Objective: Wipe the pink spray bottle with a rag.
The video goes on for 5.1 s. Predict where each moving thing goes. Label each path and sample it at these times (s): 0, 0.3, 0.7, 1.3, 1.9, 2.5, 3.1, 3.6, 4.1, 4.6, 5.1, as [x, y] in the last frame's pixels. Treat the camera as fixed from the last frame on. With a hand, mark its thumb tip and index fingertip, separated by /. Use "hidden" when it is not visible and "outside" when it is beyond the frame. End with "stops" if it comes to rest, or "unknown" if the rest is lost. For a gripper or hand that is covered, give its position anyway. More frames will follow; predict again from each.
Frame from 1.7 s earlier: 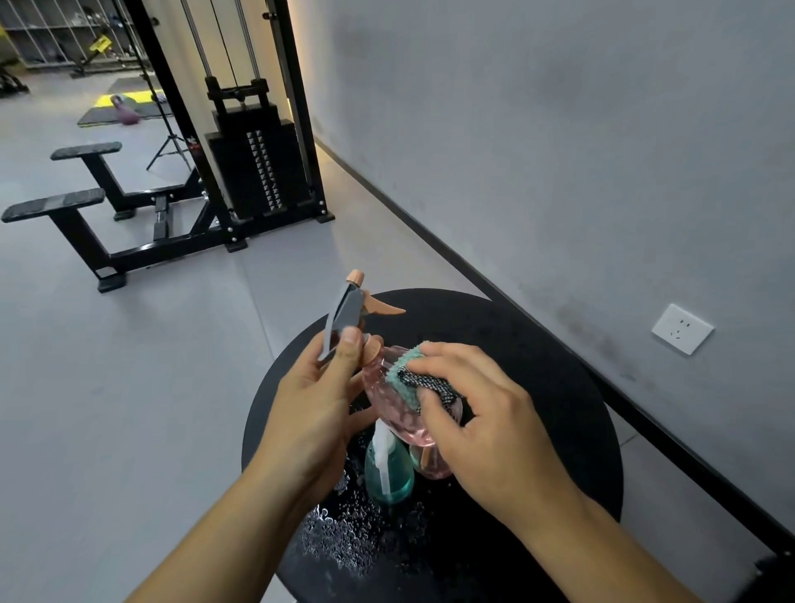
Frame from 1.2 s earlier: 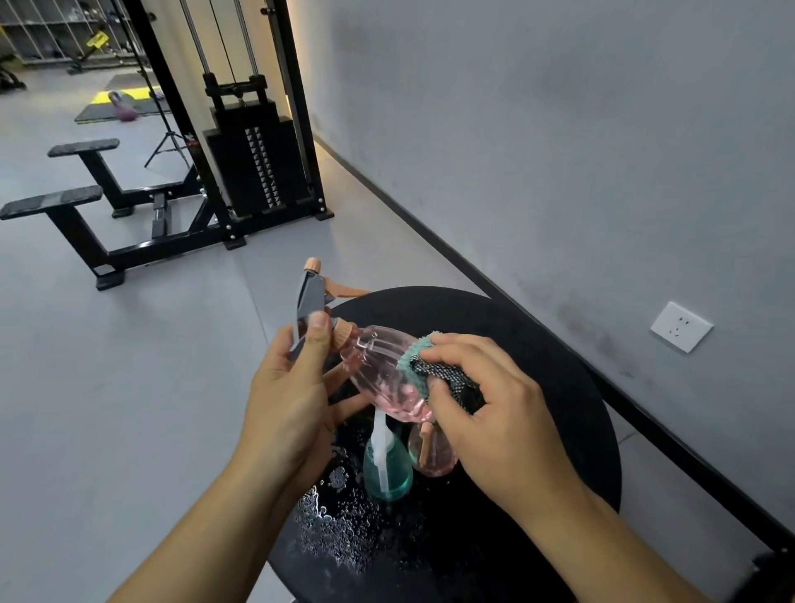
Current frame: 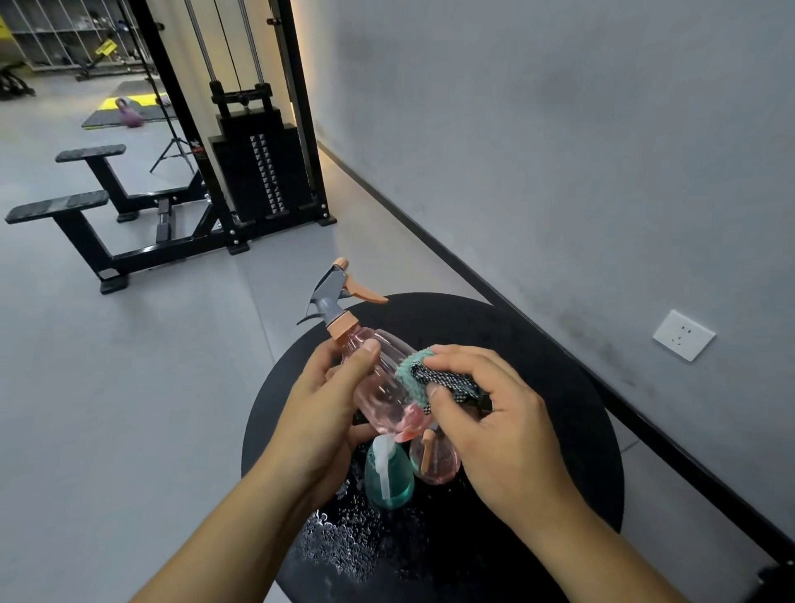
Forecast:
pink spray bottle with grey head: [378, 367] [353, 364] [370, 366] [389, 374] [436, 424] [430, 437] [422, 428] [424, 434] [420, 423] [412, 403] [406, 393]
green and black rag: [435, 380] [443, 376] [465, 356] [487, 344] [490, 336] [456, 352] [483, 344] [456, 358] [489, 338] [476, 350] [473, 357]
left hand: [377, 347]/[379, 342] [337, 327]/[358, 334] [391, 382]/[382, 356] [418, 398]/[393, 373] [453, 457]/[436, 402] [445, 474]/[439, 417] [431, 464]/[434, 407] [433, 468]/[440, 409] [430, 455]/[435, 400] [424, 437]/[424, 386] [416, 423]/[419, 374]
right hand: [439, 391]/[424, 369] [446, 386]/[434, 365] [469, 366]/[463, 341] [490, 349]/[486, 327] [491, 350]/[491, 321] [464, 370]/[455, 346] [490, 360]/[480, 337] [465, 377]/[451, 354] [498, 353]/[488, 330] [481, 368]/[469, 345] [481, 370]/[469, 351]

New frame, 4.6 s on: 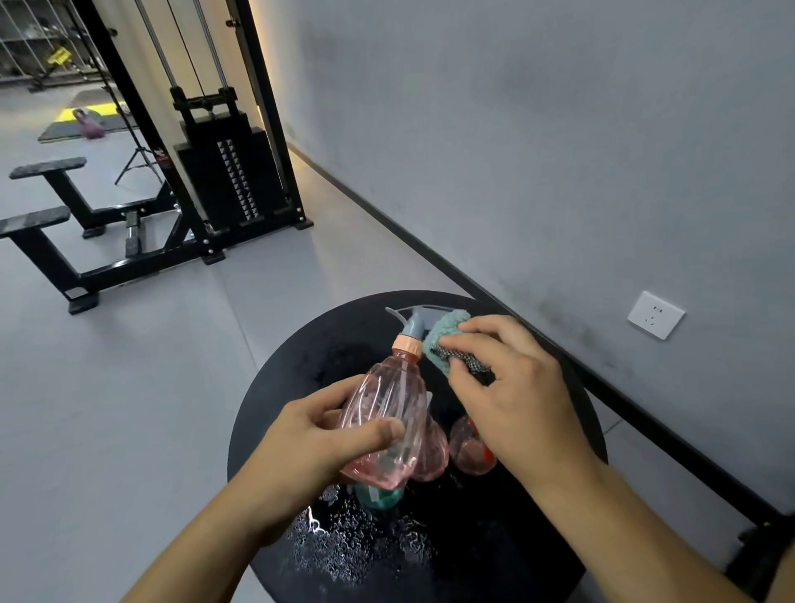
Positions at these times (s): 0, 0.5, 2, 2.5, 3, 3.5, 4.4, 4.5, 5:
pink spray bottle with grey head: [390, 404] [384, 394] [368, 396] [372, 394] [367, 391] [337, 363] [343, 384] [343, 386] [344, 378]
green and black rag: [452, 346] [450, 353] [456, 358] [458, 346] [452, 356] [458, 339] [438, 349] [423, 358] [433, 347]
left hand: [404, 437]/[402, 385] [395, 423]/[396, 374] [365, 413]/[379, 396] [368, 414]/[382, 396] [369, 412]/[377, 382] [370, 428]/[326, 344] [349, 440]/[341, 360] stops
right hand: [458, 363]/[445, 341] [458, 364]/[445, 347] [456, 350]/[448, 334] [459, 339]/[452, 319] [453, 352]/[446, 333] [462, 335]/[460, 314] [449, 356]/[431, 332] [438, 362]/[417, 341] [450, 353]/[431, 329]

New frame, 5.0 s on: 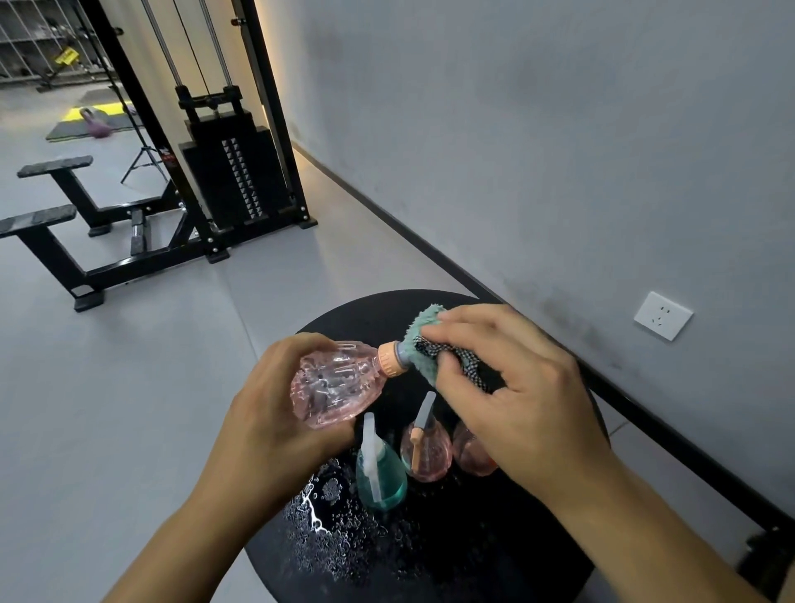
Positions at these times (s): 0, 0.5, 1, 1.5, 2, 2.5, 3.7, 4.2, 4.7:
pink spray bottle with grey head: [347, 378] [348, 375] [354, 380] [343, 364] [330, 352] [347, 347] [334, 342] [344, 348] [349, 347]
green and black rag: [437, 347] [478, 330] [487, 328] [497, 326] [483, 342] stops
left hand: [348, 436]/[340, 359] [354, 436]/[338, 359] [363, 440]/[351, 363] [369, 421]/[338, 344] [325, 362]/[312, 319] [371, 406]/[347, 335] [325, 364]/[344, 340] [313, 348]/[345, 345] [307, 359]/[356, 334]
right hand: [454, 353]/[435, 329] [486, 333]/[471, 307] [492, 319]/[491, 300] [503, 321]/[505, 295] [487, 337]/[486, 316] [487, 337]/[485, 318] [487, 337]/[484, 316] stops

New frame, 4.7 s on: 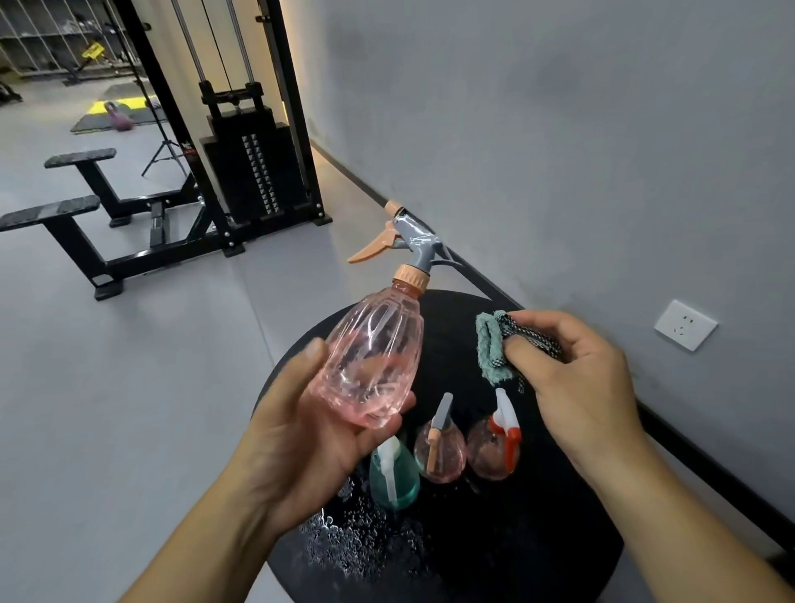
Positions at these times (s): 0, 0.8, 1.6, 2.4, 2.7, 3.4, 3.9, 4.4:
pink spray bottle with grey head: [378, 344] [416, 372] [445, 413] [447, 421] [453, 422] [447, 420] [438, 417] [421, 384]
green and black rag: [504, 344] [508, 314] [506, 339] [514, 341] [513, 336] [495, 340] [485, 343] [515, 346]
left hand: [339, 355]/[382, 332] [406, 406]/[414, 357] [434, 458]/[429, 383] [441, 464]/[430, 386] [447, 469]/[437, 390] [442, 471]/[435, 386] [434, 470]/[427, 382] [419, 443]/[401, 358]
right hand: [508, 338]/[508, 316] [515, 304]/[520, 285] [516, 347]/[498, 324] [526, 348]/[506, 327] [530, 344]/[511, 319] [512, 348]/[492, 323] [501, 354]/[480, 331] [529, 347]/[512, 324]

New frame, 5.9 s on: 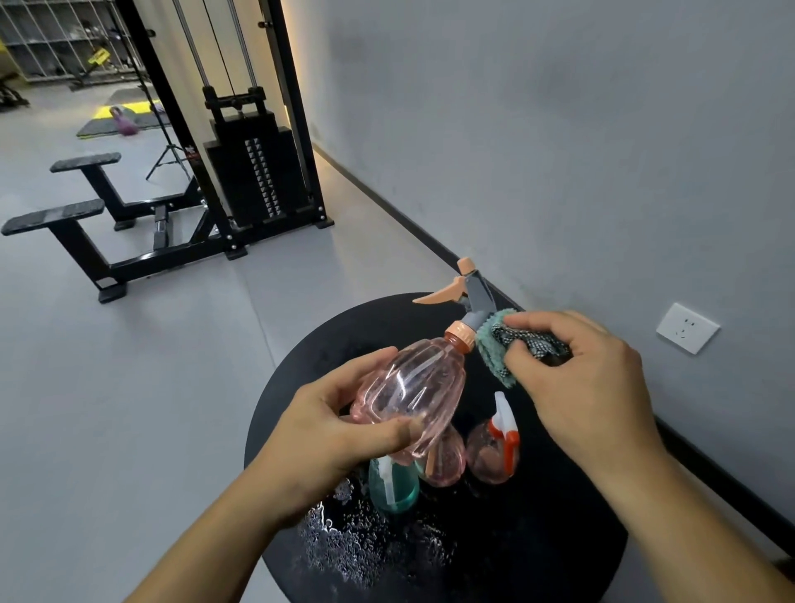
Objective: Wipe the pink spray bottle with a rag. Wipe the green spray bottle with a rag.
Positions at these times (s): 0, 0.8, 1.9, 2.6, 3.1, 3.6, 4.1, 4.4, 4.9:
pink spray bottle with grey head: [421, 385] [413, 403] [275, 503] [320, 460] [322, 461] [324, 486] stops
green and black rag: [511, 344] [506, 340] [480, 417] [451, 392] [459, 392] [471, 407] [499, 430] [498, 415] [495, 413]
left hand: [418, 441]/[400, 356] [423, 457]/[408, 375] [332, 488]/[293, 438] [358, 484]/[326, 449] [360, 486]/[321, 453] [334, 490]/[269, 418] [362, 464]/[361, 434] [380, 477]/[391, 427] [398, 478]/[379, 454]
right hand: [521, 344]/[505, 322] [514, 339]/[510, 320] [494, 416]/[479, 392] [468, 393]/[451, 372] [476, 393]/[459, 372] [485, 406]/[470, 385] [514, 429]/[496, 410] [514, 415]/[496, 395] [510, 412]/[494, 393]

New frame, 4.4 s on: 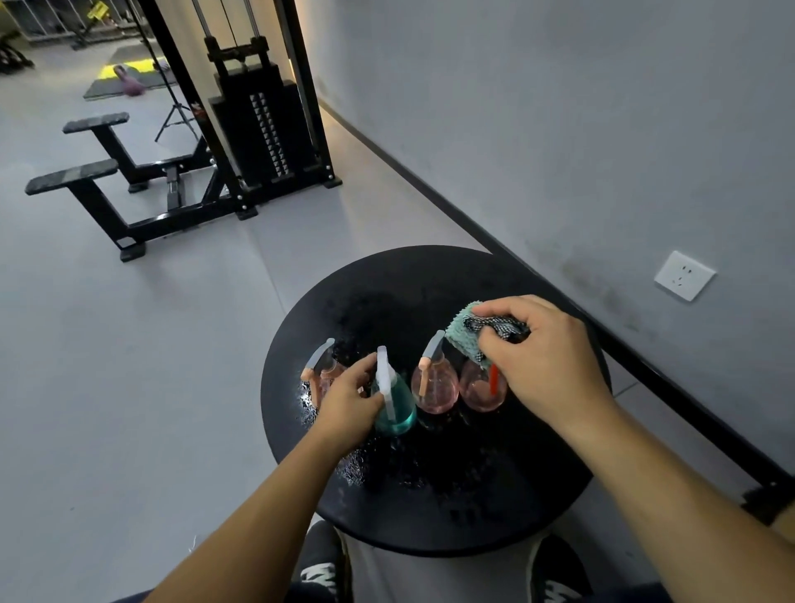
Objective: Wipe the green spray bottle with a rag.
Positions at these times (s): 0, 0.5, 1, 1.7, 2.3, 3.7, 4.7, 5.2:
green and black rag: [477, 331] [475, 329] [474, 330] [477, 320] [477, 281] [429, 286] [419, 291] [436, 289]
green spray bottle: [393, 400] [387, 409] [377, 415] [370, 374] [383, 297] [385, 282] stops
left hand: [379, 397]/[388, 355] [394, 399]/[378, 379] [385, 408]/[364, 405] [352, 340]/[347, 338] [321, 257]/[341, 255] [361, 259]/[365, 265] [374, 264]/[384, 274] [354, 263]/[363, 274]
right hand: [491, 331]/[475, 313] [488, 329]/[474, 312] [489, 329]/[473, 311] [491, 321]/[477, 302] [491, 281]/[481, 258] [424, 289]/[420, 269] [423, 294]/[413, 272] [437, 300]/[426, 282]

